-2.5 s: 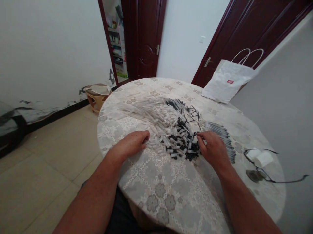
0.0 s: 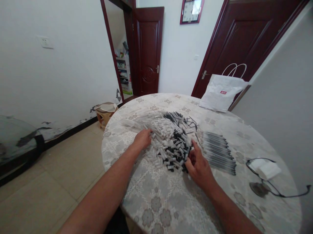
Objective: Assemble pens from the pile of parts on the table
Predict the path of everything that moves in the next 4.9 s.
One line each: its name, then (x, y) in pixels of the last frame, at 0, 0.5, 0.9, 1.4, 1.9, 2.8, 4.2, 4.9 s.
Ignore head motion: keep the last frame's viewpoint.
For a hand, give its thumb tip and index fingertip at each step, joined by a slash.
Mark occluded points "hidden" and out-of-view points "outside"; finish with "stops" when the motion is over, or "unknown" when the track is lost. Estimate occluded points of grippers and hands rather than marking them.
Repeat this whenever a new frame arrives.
translucent pen barrel: hidden hidden hidden hidden (146, 137) (147, 140) (170, 148) (180, 157)
thin ink refill: (190, 150) (191, 152) (192, 153) (192, 153) (194, 154) (199, 163) (189, 158) hidden
left hand: (151, 137)/(153, 132) (150, 143)/(154, 141) (150, 141)/(153, 138) (146, 145)/(151, 137) (144, 142)/(149, 132) (151, 138)/(147, 139) (174, 149)/(170, 149) (184, 159)/(180, 159)
right hand: (189, 159)/(192, 141) (190, 158)/(191, 142) (190, 157)/(193, 141) (189, 157)/(196, 140) (192, 157)/(189, 152) (190, 158)/(186, 156) (186, 160)/(184, 157) (194, 164)/(187, 146)

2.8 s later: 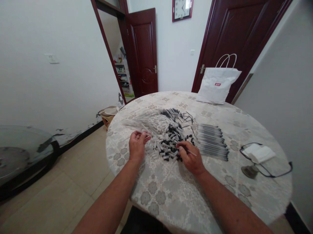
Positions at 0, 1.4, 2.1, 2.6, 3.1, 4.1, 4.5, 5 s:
translucent pen barrel: (142, 135) (163, 141) (171, 147) (164, 140) (163, 142) (164, 139) stops
thin ink refill: (189, 151) (180, 148) hidden hidden hidden hidden hidden hidden
small black pen tip: hidden hidden hidden hidden (188, 153) (178, 144) (176, 145) (175, 144)
left hand: (145, 133)/(142, 134) (165, 141)/(163, 141) (175, 149)/(173, 150) (164, 139)/(164, 140) (164, 142)/(164, 142) (164, 140)/(163, 140) (165, 140)/(164, 139) (167, 141)/(164, 139)
right hand: (181, 148)/(177, 146) (177, 149)/(176, 147) (182, 151)/(177, 138) (192, 144)/(189, 144) (190, 156)/(189, 155) (181, 145)/(180, 144) (178, 148)/(178, 146) (178, 148)/(177, 147)

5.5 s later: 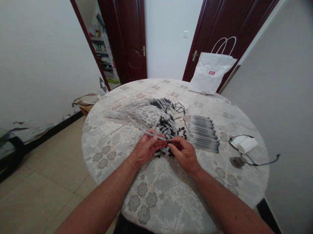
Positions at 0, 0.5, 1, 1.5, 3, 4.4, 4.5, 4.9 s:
translucent pen barrel: (155, 136) (155, 138) (155, 138) (157, 139) (157, 141) (159, 139) (159, 140) (162, 146)
left hand: (158, 138)/(155, 136) (159, 139)/(155, 138) (161, 140)/(156, 140) (161, 141)/(157, 140) (161, 143)/(159, 142) (157, 140)/(156, 139) (157, 141)/(156, 140) (155, 149)/(155, 147)
right hand: (170, 145)/(169, 143) (171, 145)/(170, 142) (171, 146)/(171, 141) (173, 146)/(172, 143) (173, 146)/(172, 149) (176, 141)/(174, 151) (174, 143)/(171, 143) (171, 149)/(167, 147)

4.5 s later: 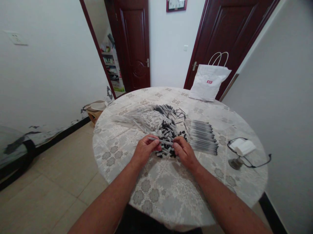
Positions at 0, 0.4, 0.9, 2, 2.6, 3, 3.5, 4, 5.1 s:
translucent pen barrel: (161, 141) (164, 146) (176, 141) (168, 141) (167, 141) (167, 142) (167, 141) (169, 144) (199, 128)
left hand: (159, 141)/(158, 141) (157, 148)/(157, 148) (159, 156)/(160, 156) (156, 132)/(157, 131) (157, 134)/(158, 132) (157, 135)/(158, 134) (158, 136)/(159, 135) (164, 143)/(165, 141) (147, 135)/(147, 133)
right hand: (175, 143)/(172, 144) (172, 148)/(168, 147) (180, 143)/(178, 141) (174, 145)/(172, 143) (173, 146)/(171, 143) (172, 147)/(168, 145) (171, 144)/(172, 146) (171, 146)/(170, 145) (201, 128)/(200, 127)

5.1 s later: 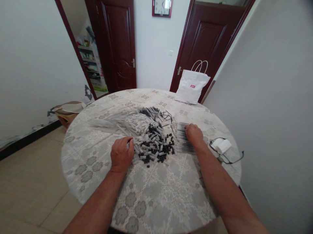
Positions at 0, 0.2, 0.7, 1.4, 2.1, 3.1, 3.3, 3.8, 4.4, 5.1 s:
translucent pen barrel: hidden hidden hidden hidden (140, 138) (133, 128) (132, 129) (135, 129) (136, 130) (151, 144)
thin ink refill: hidden hidden hidden hidden hidden (164, 125) (164, 124) (160, 133) (152, 140) hidden
left hand: (132, 141)/(133, 139) (131, 142)/(132, 140) (131, 148)/(136, 143) (135, 149)/(140, 147) (139, 142)/(142, 137) (140, 130)/(139, 131) (138, 130)/(137, 132) (141, 132)/(141, 133) (142, 133)/(142, 134) (162, 154)/(163, 152)
right hand: (187, 130)/(186, 130) (187, 129)/(185, 128) (162, 149)/(160, 148) (161, 148)/(160, 148) (172, 139)/(170, 138) (169, 128)/(169, 127) (168, 125)/(166, 123) (162, 136)/(162, 135) (155, 144)/(151, 141) (164, 139)/(157, 142)

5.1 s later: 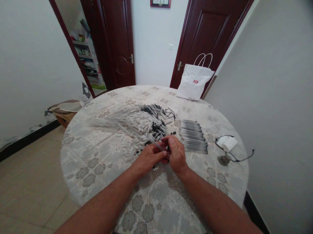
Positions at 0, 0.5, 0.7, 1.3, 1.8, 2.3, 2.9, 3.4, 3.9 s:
translucent pen barrel: (156, 144) (145, 134) (147, 134) (144, 134) (146, 135) stops
small black pen tip: hidden hidden hidden (176, 135) (159, 137) (160, 137) (161, 139) stops
left hand: (169, 154)/(168, 152) (145, 132)/(145, 134) (148, 133)/(147, 135) (148, 134)/(147, 134) (152, 136)/(151, 135) (154, 138)/(153, 137) (156, 139)/(154, 138) stops
right hand: (170, 139)/(162, 142) (186, 133)/(183, 132) (182, 139)/(179, 138) (176, 137)/(175, 136) (161, 141)/(158, 139) (161, 141)/(161, 139) (162, 139)/(162, 145) stops

